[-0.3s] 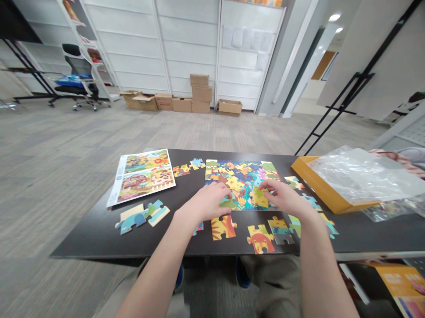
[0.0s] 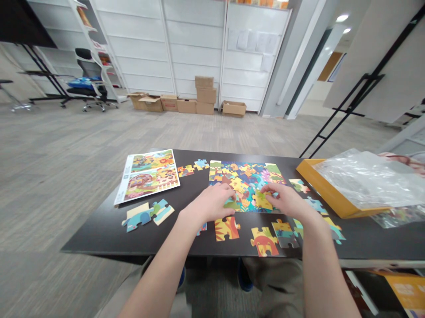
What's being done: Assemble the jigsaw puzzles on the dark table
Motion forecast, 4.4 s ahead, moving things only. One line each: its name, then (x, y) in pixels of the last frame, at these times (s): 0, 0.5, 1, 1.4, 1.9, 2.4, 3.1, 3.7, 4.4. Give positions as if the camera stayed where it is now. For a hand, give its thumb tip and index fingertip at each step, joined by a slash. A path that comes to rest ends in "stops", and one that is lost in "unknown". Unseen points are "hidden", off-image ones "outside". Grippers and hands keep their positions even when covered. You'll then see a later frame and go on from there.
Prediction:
yellow spotted puzzle piece: (238, 185) (238, 185) (238, 185) (238, 185) (238, 185) (240, 185) hidden hidden (247, 188)
left hand: (235, 212)/(235, 202) (205, 175)/(208, 176) (195, 180)/(197, 180) (205, 188)/(206, 187) (202, 191)/(204, 190) (204, 193)/(207, 194) (206, 194)/(207, 194) (206, 193)/(208, 193) (137, 170)/(137, 167)
right hand: (267, 196)/(262, 195) (262, 205)/(260, 196) (264, 205)/(262, 197) (252, 190)/(250, 189) (248, 194)/(243, 193) (246, 194)/(244, 196) (236, 180)/(236, 178) (234, 182)/(234, 173) (238, 174)/(237, 165)

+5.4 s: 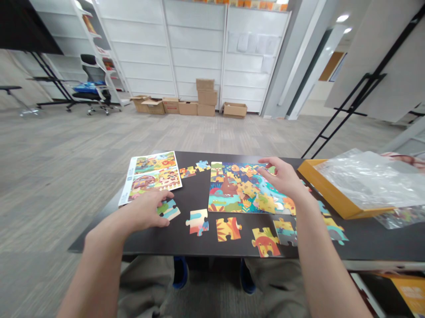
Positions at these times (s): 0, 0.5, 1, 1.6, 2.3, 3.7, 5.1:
green, blue and white puzzle piece: (169, 209) (195, 196) (195, 195) stops
green grass puzzle piece: (314, 233) (314, 233) (314, 233) (314, 233) (311, 229) (247, 203) (250, 204)
left hand: (165, 221)/(172, 199) (192, 207)/(198, 179) (198, 202)/(198, 186) (203, 199)/(198, 189) (221, 192)/(216, 188) (235, 216)/(236, 200) (243, 215)/(239, 206)
right hand: (260, 168)/(259, 164) (256, 174)/(254, 171) (256, 189)/(253, 187) (331, 194)/(330, 197) (319, 234)/(318, 218) (251, 199)/(254, 194) (247, 192)/(255, 190)

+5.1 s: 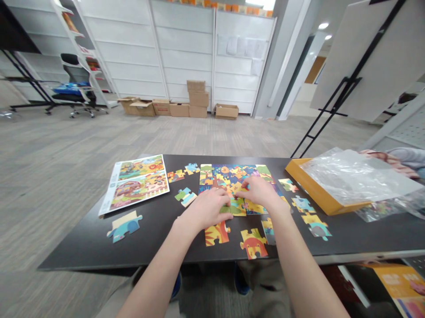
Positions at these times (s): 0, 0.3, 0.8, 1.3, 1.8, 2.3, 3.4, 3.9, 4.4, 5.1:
yellow-green puzzle piece: (255, 208) (255, 208) (255, 208) (255, 208) (255, 208) (255, 208) (253, 203) (247, 205) (254, 205) (254, 205)
yellow spotted puzzle piece: (235, 189) (240, 185) (240, 186) (241, 186) (257, 178) (267, 181) stops
right hand: (237, 193)/(244, 191) (241, 190)/(246, 189) (243, 190)/(244, 186) (242, 192)/(243, 179) (262, 175)/(260, 172) (271, 181)/(272, 176) (257, 212)/(250, 196) (256, 213)/(246, 199) (262, 190)/(258, 183) (295, 191)/(294, 189)

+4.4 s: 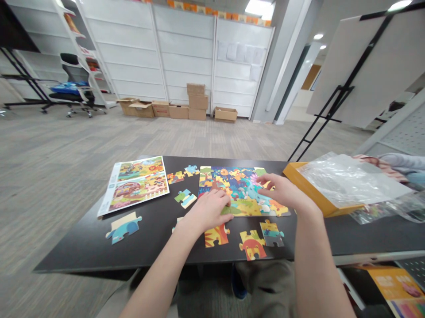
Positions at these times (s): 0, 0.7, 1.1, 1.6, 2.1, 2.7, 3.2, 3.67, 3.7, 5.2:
orange puzzle piece with yellow leaves: (216, 235) (216, 235) (216, 235) (216, 235) (217, 233) (244, 205) (270, 205) stops
left hand: (232, 217)/(228, 208) (232, 215)/(231, 204) (230, 215)/(230, 203) (228, 209)/(226, 206) (209, 242)/(215, 225) (243, 206)/(239, 201) (259, 206)/(256, 196) (263, 216)/(260, 199) (264, 216)/(260, 200) (267, 215)/(264, 208)
right hand: (260, 192)/(257, 186) (292, 193)/(291, 191) (295, 199)/(294, 197) (299, 198)/(297, 195) (292, 195)/(292, 192) (271, 196)/(269, 191) (267, 197)/(266, 194) (267, 202)/(267, 199) (267, 201)/(267, 199) (283, 221)/(276, 200)

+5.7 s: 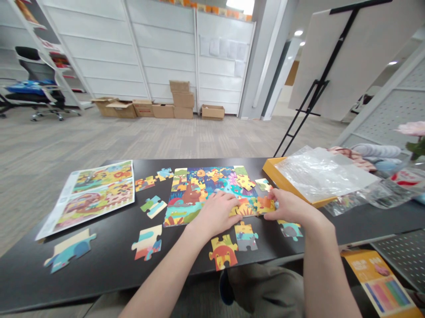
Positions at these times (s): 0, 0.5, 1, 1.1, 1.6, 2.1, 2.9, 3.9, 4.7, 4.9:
orange and yellow puzzle piece: (264, 205) (259, 203) (257, 201) (256, 200) (257, 200) (257, 204) stops
yellow, teal and gray puzzle piece: (290, 230) (290, 230) (290, 230) (290, 230) (290, 230) (290, 230) (290, 230) (283, 226) (265, 234) (194, 215)
left hand: (242, 216)/(240, 208) (242, 216)/(237, 211) (240, 217)/(236, 212) (241, 216)/(236, 211) (240, 216)/(237, 210) (241, 216)/(237, 210) (241, 216)/(238, 210) (199, 186)/(201, 184) (159, 195)/(166, 193) (162, 195)/(170, 193)
right hand: (266, 215)/(269, 203) (261, 216)/(257, 200) (255, 208)/(252, 196) (253, 207)/(250, 196) (251, 207)/(249, 199) (257, 201)/(254, 195) (283, 202)/(283, 206) (286, 229)/(285, 215) (268, 213)/(273, 211) (229, 193)/(231, 189)

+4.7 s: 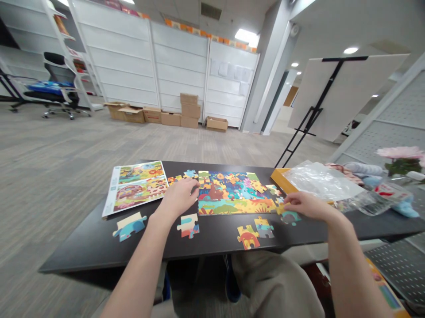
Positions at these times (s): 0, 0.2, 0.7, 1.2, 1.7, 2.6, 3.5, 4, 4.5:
yellow, teal and gray puzzle piece: (288, 213) (252, 192) (213, 190) (217, 191) (219, 191) (209, 176) (221, 186) (220, 187) (222, 190)
left hand: (197, 189)/(200, 188) (199, 189)/(203, 189) (199, 189)/(205, 188) (205, 195)/(208, 194) (214, 200)/(213, 198) (208, 181)/(202, 181) (218, 192)/(219, 191) (215, 192)/(218, 190) (216, 195)/(220, 197)
right hand: (281, 208)/(284, 208) (254, 189)/(253, 188) (220, 185)/(215, 184) (225, 187)/(220, 185) (223, 192)/(219, 187) (223, 184)/(219, 183) (233, 186)/(232, 188) (227, 188)/(225, 187) (228, 191)/(227, 190)

